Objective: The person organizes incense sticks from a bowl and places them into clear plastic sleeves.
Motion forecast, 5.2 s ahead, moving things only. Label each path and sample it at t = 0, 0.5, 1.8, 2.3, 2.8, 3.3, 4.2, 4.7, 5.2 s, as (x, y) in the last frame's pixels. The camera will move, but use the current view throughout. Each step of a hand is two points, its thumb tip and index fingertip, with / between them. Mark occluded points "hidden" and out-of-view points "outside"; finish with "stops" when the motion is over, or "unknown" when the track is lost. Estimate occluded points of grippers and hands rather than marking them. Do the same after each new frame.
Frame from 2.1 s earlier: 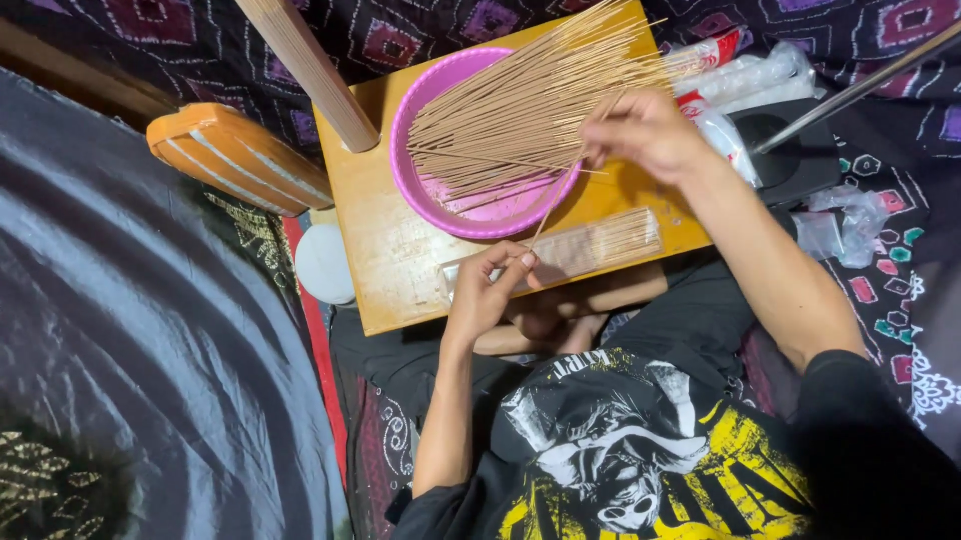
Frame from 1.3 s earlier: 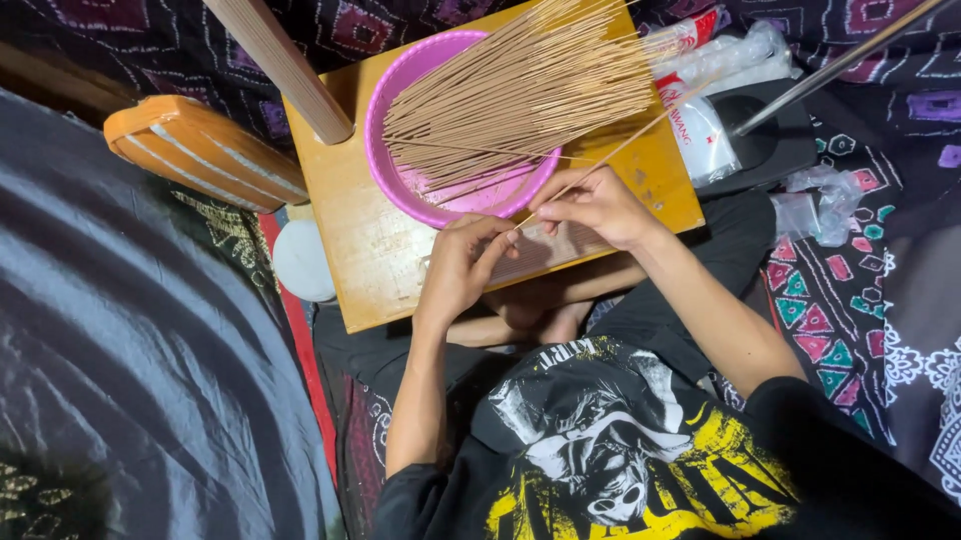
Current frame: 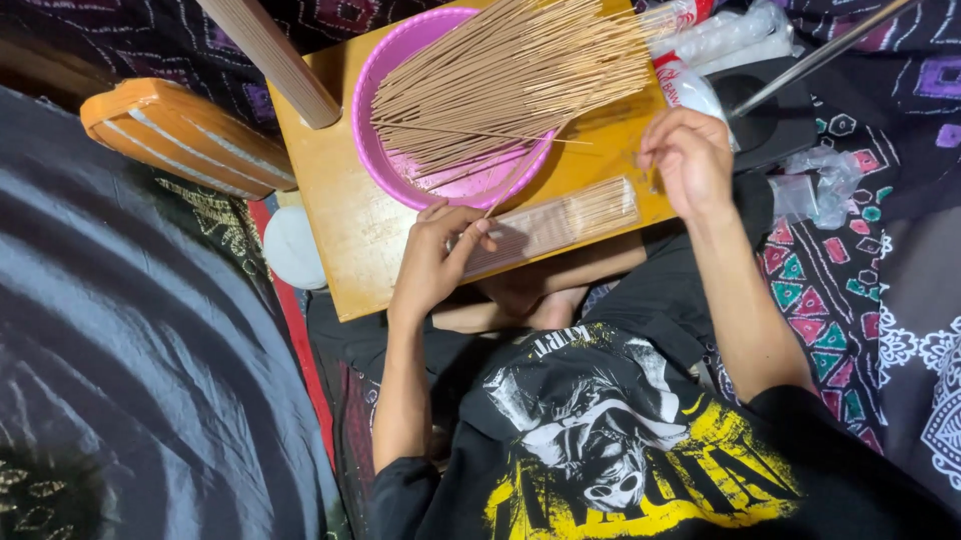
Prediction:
thin tan incense stick: (529, 162) (563, 145) (510, 136) (521, 162) (511, 159) (477, 182) (750, 198) (736, 201) (669, 202)
clear plastic sleeve of incense sticks: (529, 231) (529, 231) (529, 231) (529, 231) (529, 231) (529, 231) (523, 246) stops
left hand: (490, 223)/(494, 231) (527, 229)/(538, 240) (497, 115)/(510, 120) (430, 101)/(438, 120) (510, 150)/(505, 161) (571, 193)/(567, 182) (548, 251)/(532, 221) (545, 253)/(530, 225) (549, 253)/(538, 229)
right hand: (665, 142)/(656, 142) (583, 104)/(579, 99) (576, 220)/(573, 213) (604, 199)/(593, 200) (592, 188)/(584, 185) (574, 194)/(569, 192) (839, 210)/(833, 193) (815, 211)/(806, 200) (753, 194)/(750, 191)

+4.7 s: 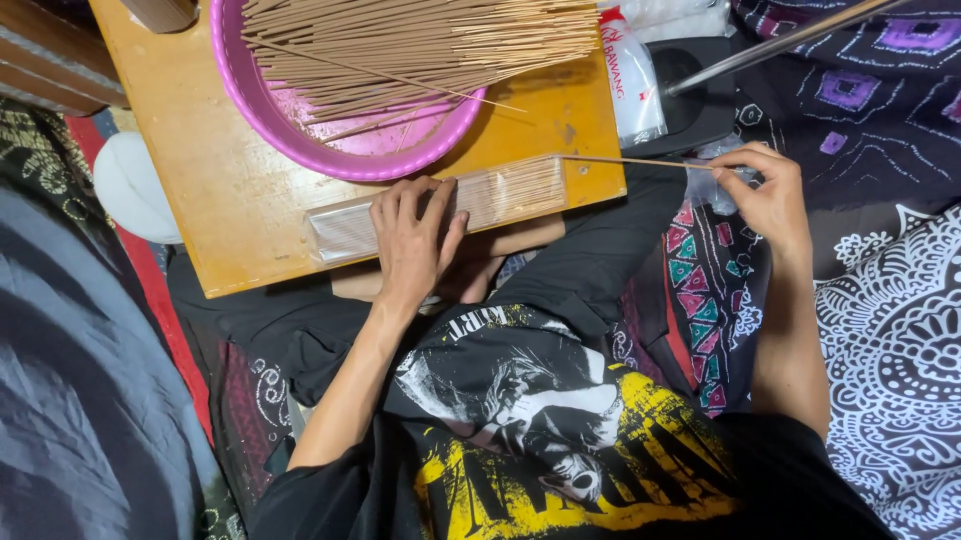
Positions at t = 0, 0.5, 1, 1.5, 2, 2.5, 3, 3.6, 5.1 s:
thin tan incense stick: (650, 162) (589, 159) (572, 157) (566, 157) (552, 158) (528, 160) (530, 155) (467, 171) hidden
left hand: (466, 211)/(449, 177) (469, 211)/(458, 182) (467, 210)/(456, 180) (467, 210)/(456, 180) (462, 210)/(458, 177) (459, 212)/(455, 180) (469, 239)/(457, 182) (461, 248)/(454, 185) (451, 262)/(437, 196)
right hand: (717, 178)/(712, 167) (669, 157)/(667, 154) (655, 148)/(652, 145) (663, 143)/(656, 145) (643, 146)/(639, 146) (616, 142)/(613, 138) (626, 141)/(620, 138) (571, 142)/(562, 139) (416, 235)/(447, 252)

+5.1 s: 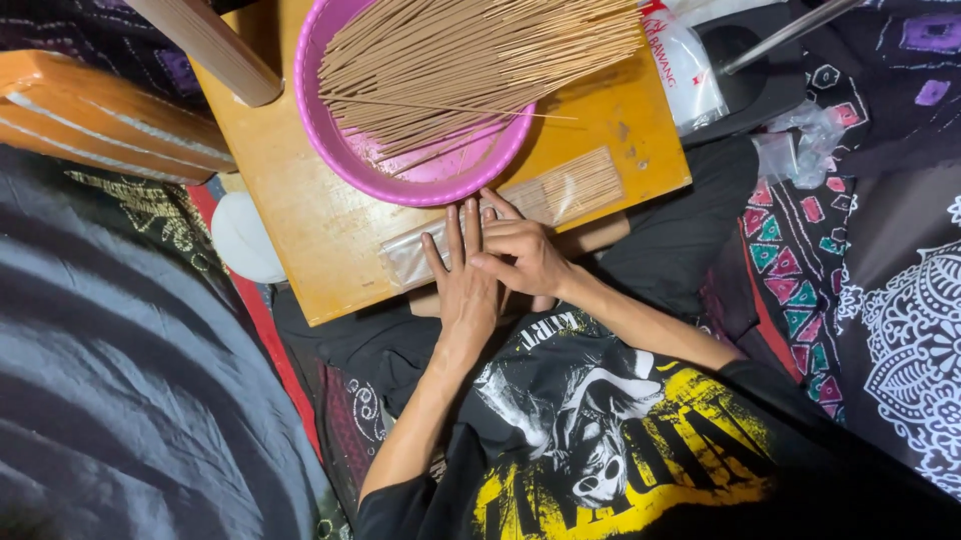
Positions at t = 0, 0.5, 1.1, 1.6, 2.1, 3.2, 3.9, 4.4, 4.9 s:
left hand: (505, 271)/(487, 211) (510, 270)/(488, 207) (508, 271)/(488, 209) (504, 279)/(491, 218) (513, 275)/(489, 212) (514, 268)/(477, 222) (510, 281)/(483, 225) (519, 286)/(496, 228) (467, 292)/(438, 240)
right hand: (468, 253)/(498, 266) (504, 237)/(536, 249) (570, 186)/(592, 209) (516, 250)/(510, 197) (523, 259)/(509, 205) (516, 246)/(507, 204) (510, 262)/(504, 209) (526, 254)/(500, 227) (565, 243)/(551, 196)

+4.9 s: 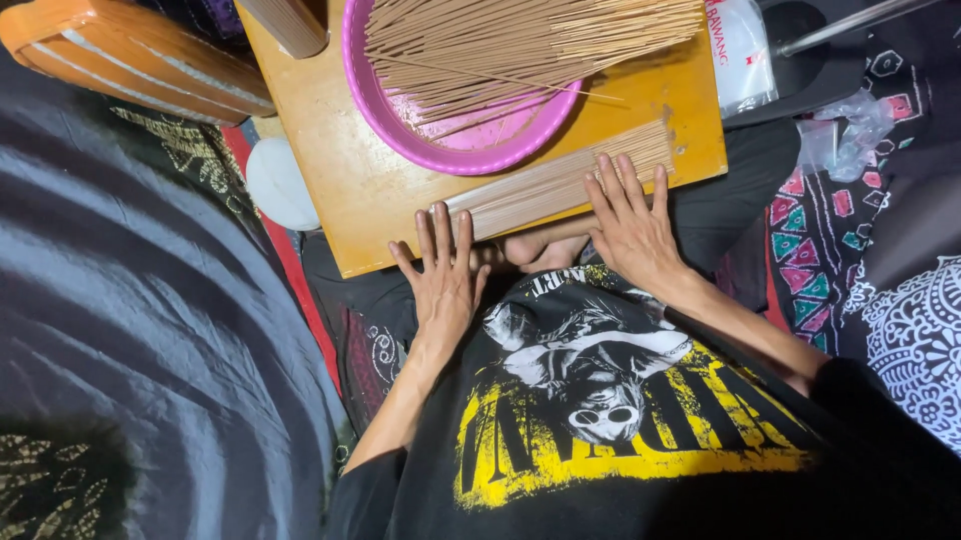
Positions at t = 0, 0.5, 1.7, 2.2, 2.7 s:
thin tan incense stick: (503, 79) (503, 79) (484, 77) (464, 69) (425, 75)
left hand: (489, 267)/(465, 212) (526, 252)/(526, 206) (489, 261)/(471, 215) (510, 191)/(499, 158) (538, 99)/(527, 65)
right hand: (594, 226)/(585, 176) (550, 230)/(522, 196) (588, 118)/(582, 97) (542, 76)/(540, 68) (541, 86)/(535, 74)

